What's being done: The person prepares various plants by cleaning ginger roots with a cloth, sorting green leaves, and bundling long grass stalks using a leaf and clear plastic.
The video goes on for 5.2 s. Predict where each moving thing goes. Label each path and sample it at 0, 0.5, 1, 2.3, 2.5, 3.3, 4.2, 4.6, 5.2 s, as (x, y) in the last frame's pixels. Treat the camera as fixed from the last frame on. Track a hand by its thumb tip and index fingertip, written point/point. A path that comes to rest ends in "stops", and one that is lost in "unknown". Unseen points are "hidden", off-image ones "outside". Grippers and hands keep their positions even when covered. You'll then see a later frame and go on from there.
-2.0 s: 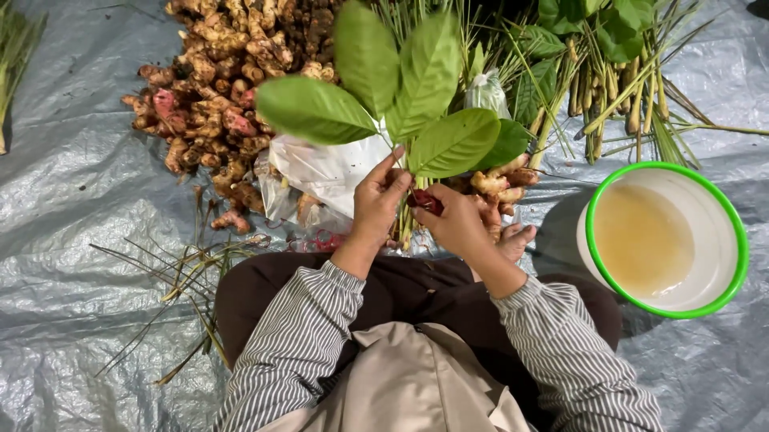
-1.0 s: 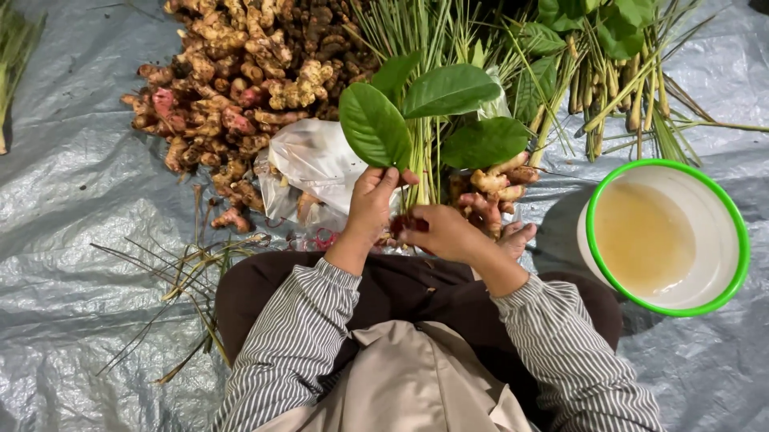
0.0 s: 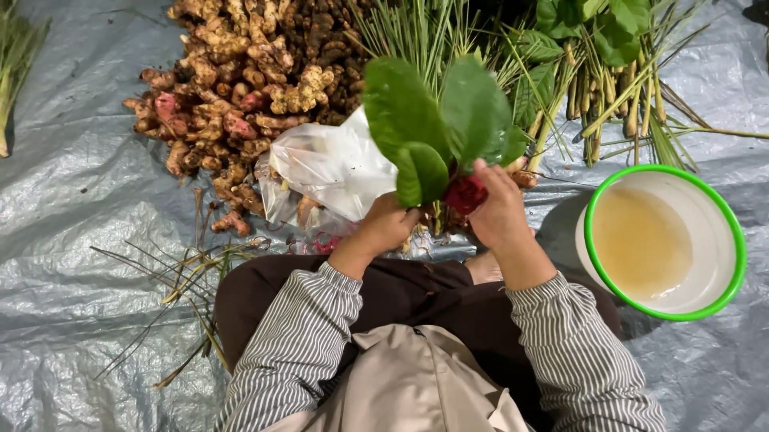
sprig of broad green leaves: (433, 126) (449, 133) (448, 145) (480, 121) (469, 119) (417, 118) (416, 123) (393, 116) (393, 116)
dark red cloth: (465, 194) (470, 198) (522, 153) (457, 211) (464, 204) (497, 173) (515, 179) (514, 189) (539, 204)
single broad green leaf: (509, 145) (509, 145) (509, 145) hidden hidden (490, 139) (440, 152) stops
left hand: (419, 208)/(416, 209) (426, 195)/(422, 188) (417, 192)/(415, 180) (435, 203)/(440, 167) (446, 190)/(443, 160) (414, 168)/(401, 140) (407, 157)/(405, 138) (360, 174)/(355, 154) (340, 181)/(318, 139)
right hand: (482, 166)/(484, 176) (471, 165)/(482, 158) (512, 152)/(524, 145) (440, 188)/(450, 191) (445, 200)/(444, 200) (497, 158)/(508, 135) (512, 151)/(511, 149) (507, 190)/(507, 170) (541, 201)/(546, 183)

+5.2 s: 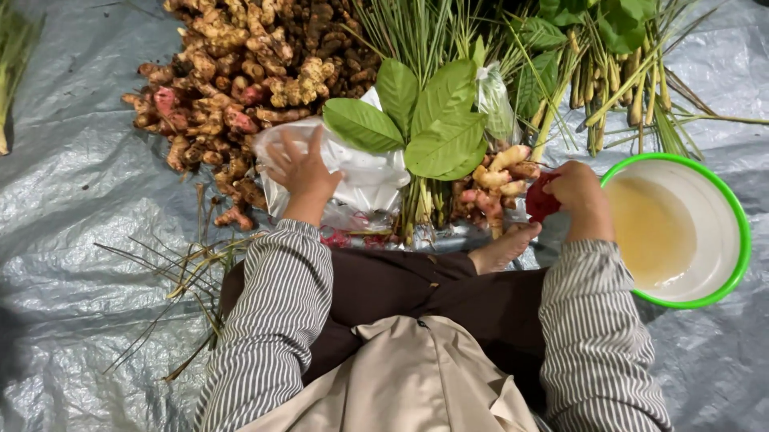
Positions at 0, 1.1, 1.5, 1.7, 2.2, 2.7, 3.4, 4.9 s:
dark red cloth: (542, 197) (531, 208) stops
clear plastic bag: (340, 168) (338, 181) (362, 175) (375, 168) (381, 162) (379, 147) (393, 182) (387, 175)
left hand: (342, 175)/(319, 132) (317, 158)/(332, 167) (332, 148)/(338, 169) (343, 156)/(347, 167) (345, 157)/(340, 161) (395, 185)/(376, 155) (395, 210)/(385, 151) (353, 161)/(345, 172)
right hand: (543, 193)/(548, 175) (356, 229)/(392, 150) (417, 180)/(426, 163) (437, 163)/(440, 166) (455, 164)/(466, 156) (415, 180)/(423, 171) (406, 194)/(392, 159) (439, 156)/(460, 138)

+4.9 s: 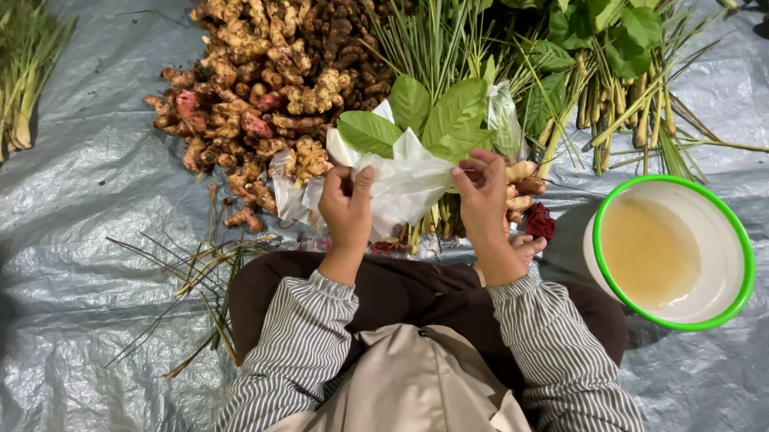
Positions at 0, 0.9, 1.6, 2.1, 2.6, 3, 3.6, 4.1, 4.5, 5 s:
clear plastic bag: (406, 182) (416, 192) (395, 210) (418, 198) (411, 195) (430, 191) (414, 191) (429, 191) (418, 208) (420, 213)
pale yellow ginger root: (519, 176) (519, 176) (519, 176) (519, 176) (506, 184) (526, 161) (447, 201) (433, 191) hidden hidden
left hand: (368, 169)/(360, 179) (398, 194)/(395, 167) (384, 221)/(390, 203) (386, 201)/(385, 193) (398, 205)/(392, 205) (413, 209)/(411, 205) (409, 203)/(405, 189) (432, 228)/(434, 226) (422, 221)/(422, 209) (419, 211)/(419, 191)
right hand: (452, 168)/(473, 152) (449, 179)/(456, 165) (403, 243)/(409, 191) (528, 160)/(527, 143) (518, 176)/(529, 160) (544, 152)/(564, 141) (464, 182)/(471, 165) (457, 182)/(466, 177) (426, 201)/(439, 199) (431, 218)/(428, 210)

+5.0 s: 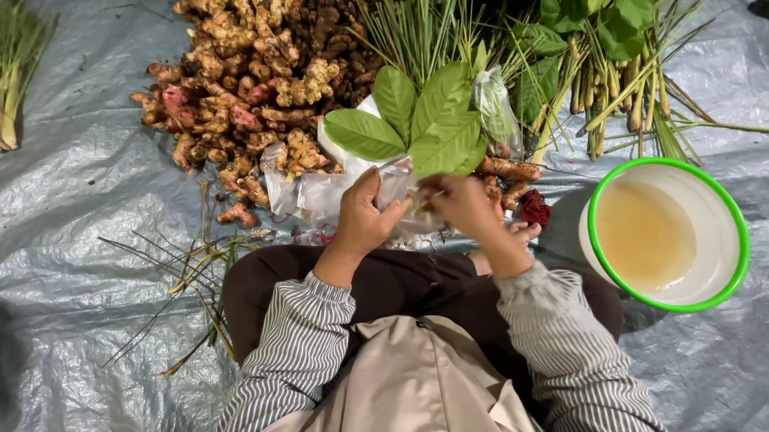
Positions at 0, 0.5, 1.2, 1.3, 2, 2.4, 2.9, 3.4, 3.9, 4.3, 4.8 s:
pinkish ginger root: (493, 196) (485, 202) (502, 174) (520, 148) (452, 183) (412, 205) (403, 207) (401, 208) (402, 206) (401, 204) (395, 206)
single broad green leaf: (445, 144) (445, 144) (445, 144) (445, 144) (445, 144) (445, 144) (441, 144) (470, 152) (511, 132) (482, 136) (488, 135)
left hand: (409, 200)/(409, 179) (399, 203)/(406, 174) (402, 205)/(410, 176) (407, 202)/(410, 176) (405, 207)/(412, 178) (395, 204)/(405, 173) (395, 206)/(403, 184) stops
right hand: (424, 207)/(421, 199) (488, 210)/(494, 195) (506, 166)/(514, 157) (535, 139)/(550, 125) (400, 230)/(402, 211) (421, 198)/(415, 187) (454, 161)/(435, 146) (480, 177)/(468, 172) (541, 130)/(541, 133) (509, 148)/(526, 143) (518, 132)/(533, 133)

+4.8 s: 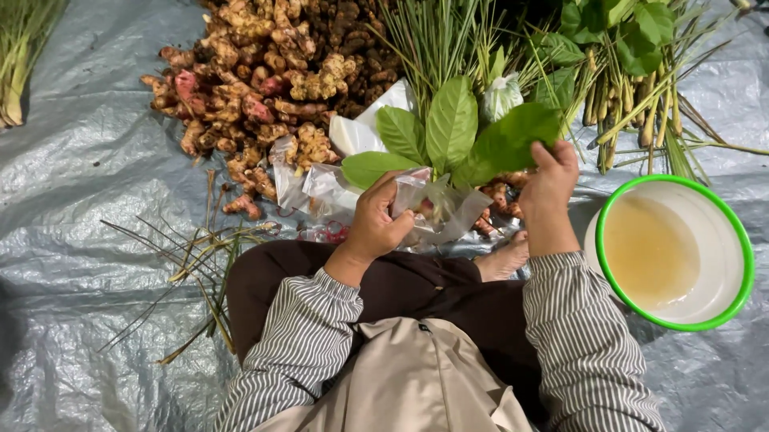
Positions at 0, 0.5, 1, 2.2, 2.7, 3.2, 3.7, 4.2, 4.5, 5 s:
sprig of broad green leaves: (425, 140) (425, 140) (428, 141) (585, 82) (534, 103) (510, 120) (451, 155) (440, 173) (410, 215) (474, 143)
clear plastic bag: (437, 210) (433, 214) (433, 214) (443, 214) (439, 214) (437, 219) (428, 229) (431, 225) (433, 222) (437, 216)
single broad green leaf: (509, 142) (445, 159) (448, 158) hidden hidden hidden hidden hidden hidden hidden
left hand: (413, 212)/(427, 177) (412, 212)/(427, 186) (412, 211)/(428, 189) (434, 212)/(433, 195) (430, 193)/(426, 193) (433, 197)/(410, 210) (418, 201)/(406, 208) (415, 204)/(404, 209) (411, 191)/(412, 186) (434, 195)/(419, 199)
right hand: (534, 141)/(549, 142) (458, 185)/(468, 191) (453, 183)/(464, 159) (543, 158)/(565, 138) (487, 174)/(507, 161) (477, 184)/(481, 182) (451, 175)/(466, 174) (443, 210)/(455, 156) (446, 222)/(433, 176) (483, 175)/(501, 146)

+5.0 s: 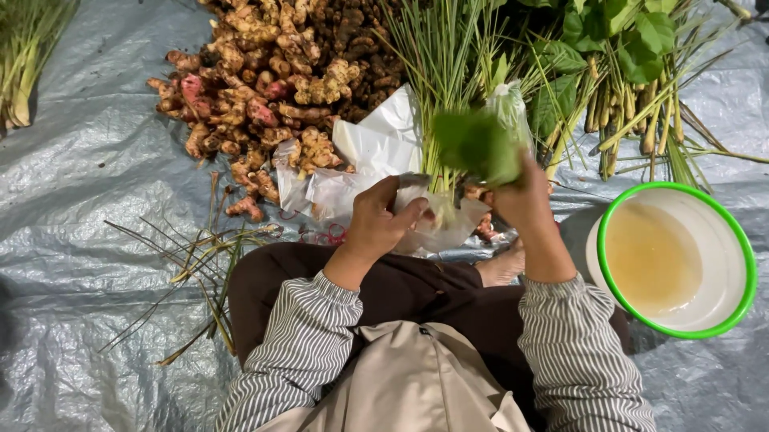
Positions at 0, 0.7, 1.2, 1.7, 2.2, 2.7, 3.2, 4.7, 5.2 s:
sprig of broad green leaves: (476, 146) (498, 183) (458, 213) (459, 216) (425, 191) (415, 185) (387, 181) (376, 180) (379, 181)
clear plastic bag: (439, 220) (420, 209) (412, 197) (433, 191) (431, 209) (432, 204) (415, 206) (398, 209) (399, 211)
bunch of long green lemongrass stalks: (441, 90) (441, 90) (441, 90) (441, 90) (441, 90) (441, 90) (441, 90) (457, 115) (454, 119)
left hand: (436, 198)/(421, 202) (421, 200)/(426, 190) (412, 200)/(420, 180) (456, 283)/(440, 184) (408, 199)/(405, 172) (403, 194)/(397, 167) (381, 187)/(367, 152) (374, 181)/(350, 143) (376, 182)/(355, 145)
right hand: (485, 180)/(502, 151) (452, 211)/(452, 178) (504, 234)/(515, 222) (438, 219)/(448, 206) (416, 231)/(419, 225) (415, 227)/(418, 223) (487, 165)/(479, 148) (437, 174)/(451, 163) (433, 187)/(449, 176)

